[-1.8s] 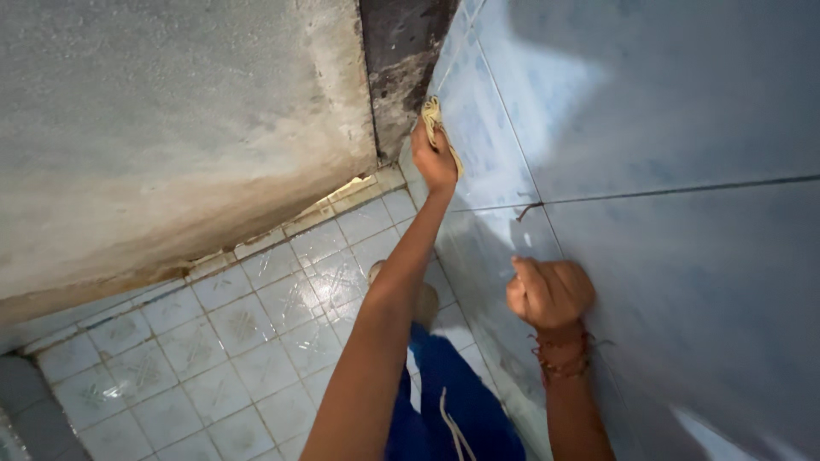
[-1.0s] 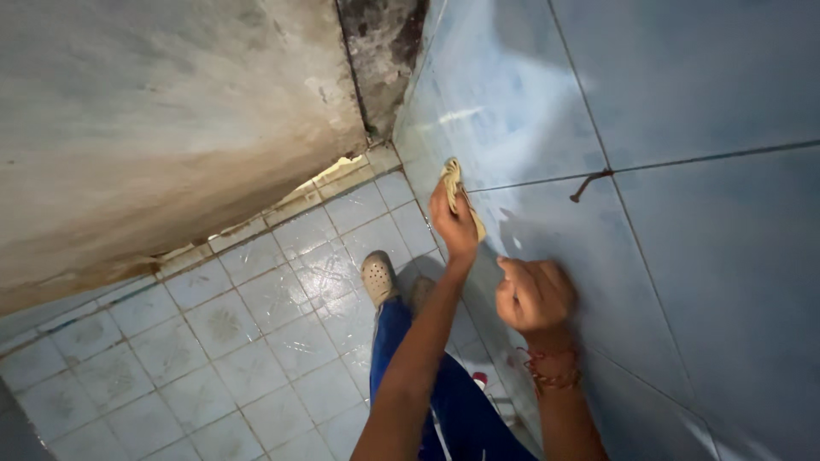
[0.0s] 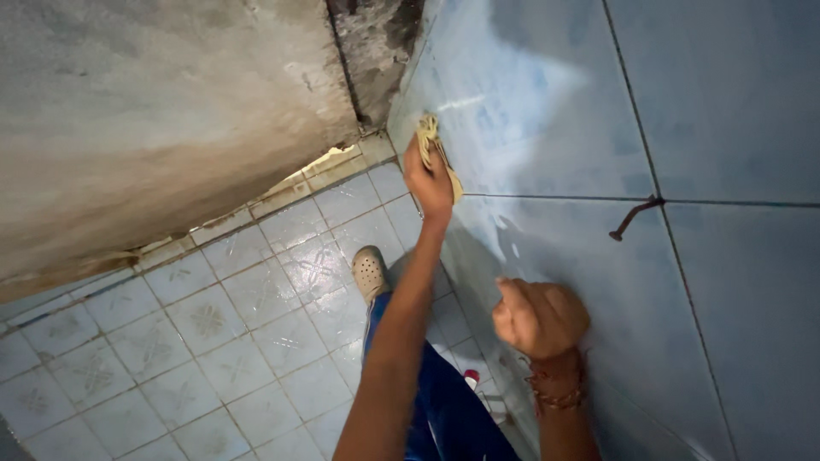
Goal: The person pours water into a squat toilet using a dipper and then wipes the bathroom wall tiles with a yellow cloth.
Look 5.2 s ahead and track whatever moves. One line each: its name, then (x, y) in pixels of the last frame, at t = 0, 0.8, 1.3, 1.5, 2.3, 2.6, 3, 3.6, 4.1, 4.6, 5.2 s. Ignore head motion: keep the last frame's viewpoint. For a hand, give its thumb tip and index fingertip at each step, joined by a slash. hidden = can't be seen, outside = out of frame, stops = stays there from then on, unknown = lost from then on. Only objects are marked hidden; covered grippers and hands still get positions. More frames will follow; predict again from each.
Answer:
yellow cloth: (437, 152) (435, 98) (443, 138) (469, 90) (502, 85) hidden outside hidden hidden hidden hidden
left hand: (431, 150)/(417, 131) (430, 93)/(415, 73) (442, 134)/(428, 118) (467, 78)/(449, 52) (503, 54)/(487, 34) unknown
right hand: (511, 288)/(503, 277) (522, 293)/(508, 284) (519, 299)/(510, 291) (519, 308)/(513, 298) (713, 452)/outside unknown

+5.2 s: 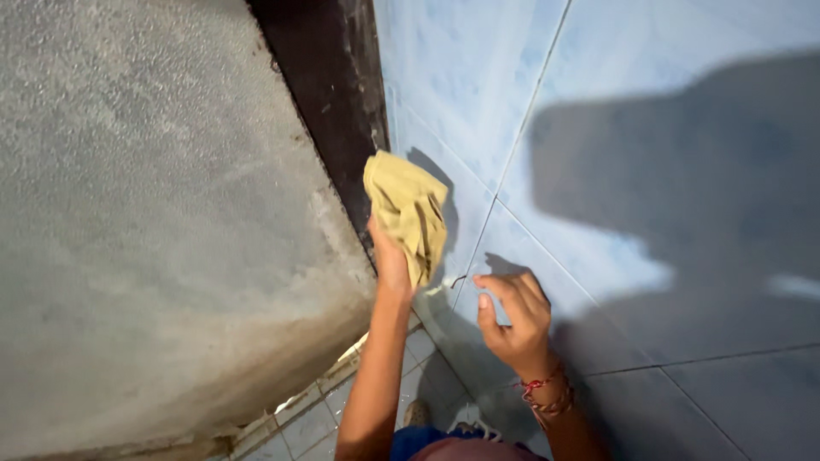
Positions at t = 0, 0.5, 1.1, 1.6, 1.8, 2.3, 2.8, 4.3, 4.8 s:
yellow cloth: (409, 215) (434, 328) (481, 378) (442, 310) (444, 273) (512, 286) outside outside outside
left hand: (376, 201)/(402, 182) (407, 305)/(435, 277) (464, 405)/(455, 344) (418, 273)/(444, 269) (417, 224)/(461, 235) (479, 257)/(495, 213) (489, 188)/(507, 161) (496, 184)/(510, 181) (488, 186)/(509, 187)
right hand: (484, 291)/(482, 276) (462, 316)/(464, 298) (507, 356)/(491, 322) (487, 354)/(448, 332) (471, 329)/(437, 292) (517, 314)/(565, 296) outside (736, 237)/outside outside

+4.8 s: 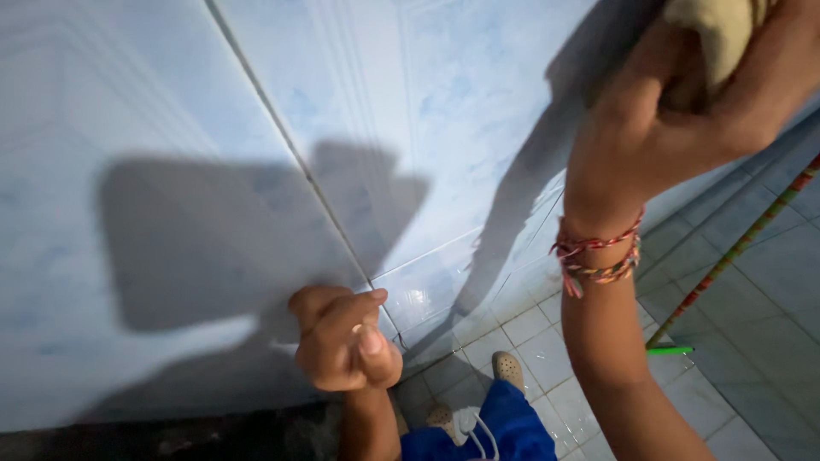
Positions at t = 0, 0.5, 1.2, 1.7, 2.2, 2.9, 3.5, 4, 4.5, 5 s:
yellow cloth: (717, 28) (413, 138) (399, 139) (393, 215) (602, 146) (574, 193) (565, 216) (491, 229) (417, 265) (403, 269)
left hand: (372, 326)/(371, 296) (364, 324)/(369, 300) (353, 324)/(359, 297) (340, 370)/(361, 312) (346, 387)/(365, 338) (331, 376)/(364, 326) (364, 388)/(370, 336) (362, 364)/(366, 321) (347, 357)/(370, 316) (367, 363)/(375, 328)
right hand: (625, 41)/outside (411, 158)/(399, 131) (394, 168)/(401, 147) (393, 229)/(420, 204) (572, 182)/(634, 132) (543, 226)/(597, 195) (539, 233)/(578, 216) (484, 253)/(532, 227) (441, 257)/(467, 239) (407, 268)/(441, 239)

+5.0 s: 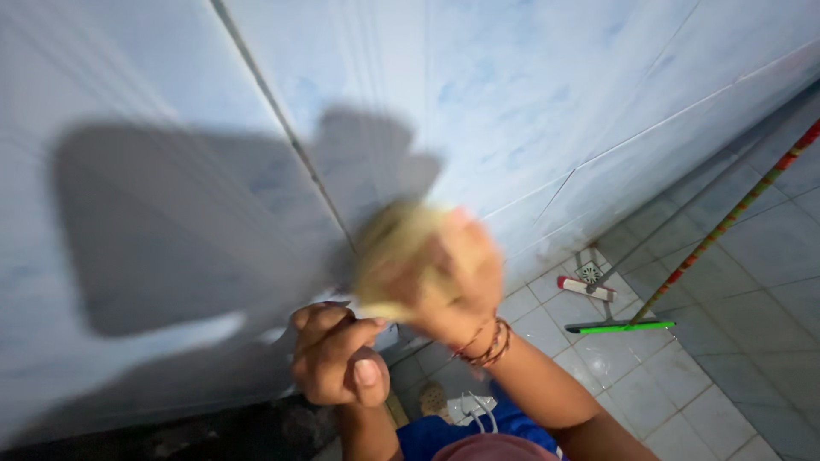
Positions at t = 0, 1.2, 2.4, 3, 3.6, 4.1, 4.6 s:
yellow cloth: (404, 260) (518, 229) (455, 291) (418, 316) (504, 275) (440, 312) (483, 293)
left hand: (368, 358)/(374, 319) (365, 357)/(369, 323) (424, 333)/(412, 291) (425, 341)/(415, 302) (435, 335)/(424, 297) (474, 311)/(468, 292) (410, 322)/(431, 313)
right hand: (407, 258)/(445, 229) (494, 241)/(529, 229) (449, 296)/(474, 288) (413, 322)/(428, 318) (491, 289)/(516, 277) (425, 356)/(419, 326) (474, 295)/(490, 292)

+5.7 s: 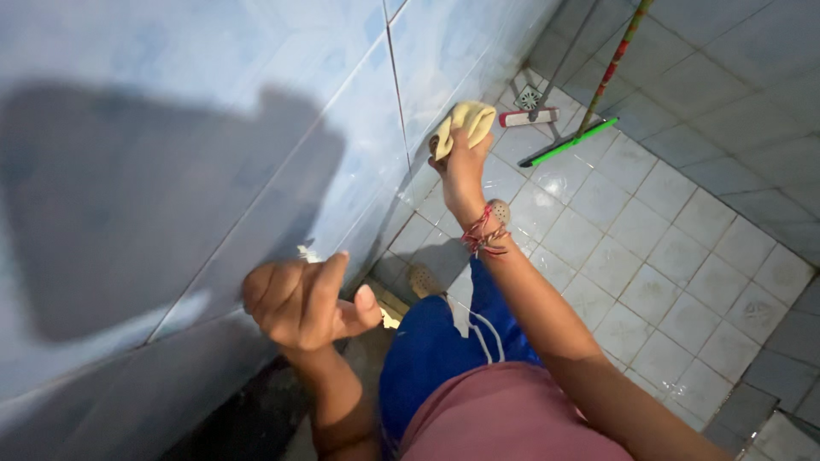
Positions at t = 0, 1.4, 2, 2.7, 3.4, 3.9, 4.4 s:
yellow cloth: (463, 127) (377, 240) (405, 210) (401, 220) (387, 236) (401, 207) (389, 218)
left hand: (361, 288)/(341, 254) (347, 261)/(340, 243) (338, 253)/(333, 238) (344, 269)/(333, 252) stops
right hand: (456, 130)/(465, 127) (341, 254)/(342, 251) (380, 207)/(374, 203) (395, 214)/(400, 212) (382, 225)/(389, 224) (395, 201)/(398, 205) (382, 221)/(399, 211)

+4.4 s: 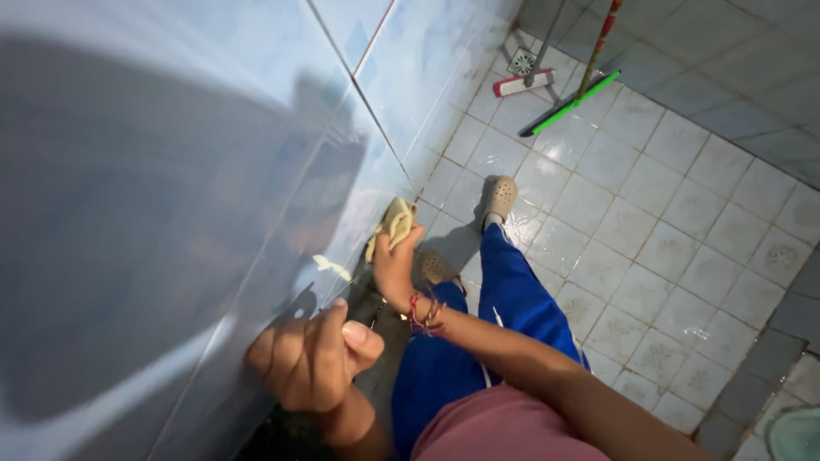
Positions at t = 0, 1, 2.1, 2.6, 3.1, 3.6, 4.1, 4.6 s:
yellow cloth: (392, 227) (402, 203) (358, 216) (347, 105) (323, 62) (313, 220) (271, 276) (323, 245)
left hand: (345, 325)/(335, 303) (346, 326)/(344, 303) (372, 394)/(362, 331) (358, 393)/(344, 343) (343, 382)/(337, 336) (313, 427)/(326, 377) outside outside/(253, 448)
right hand: (385, 231)/(402, 218) (395, 210)/(415, 193) (356, 208)/(356, 223) (344, 157)/(362, 88) (357, 82)/(310, 63) (322, 244)/(284, 282) (299, 262)/(256, 298) (316, 243)/(326, 258)

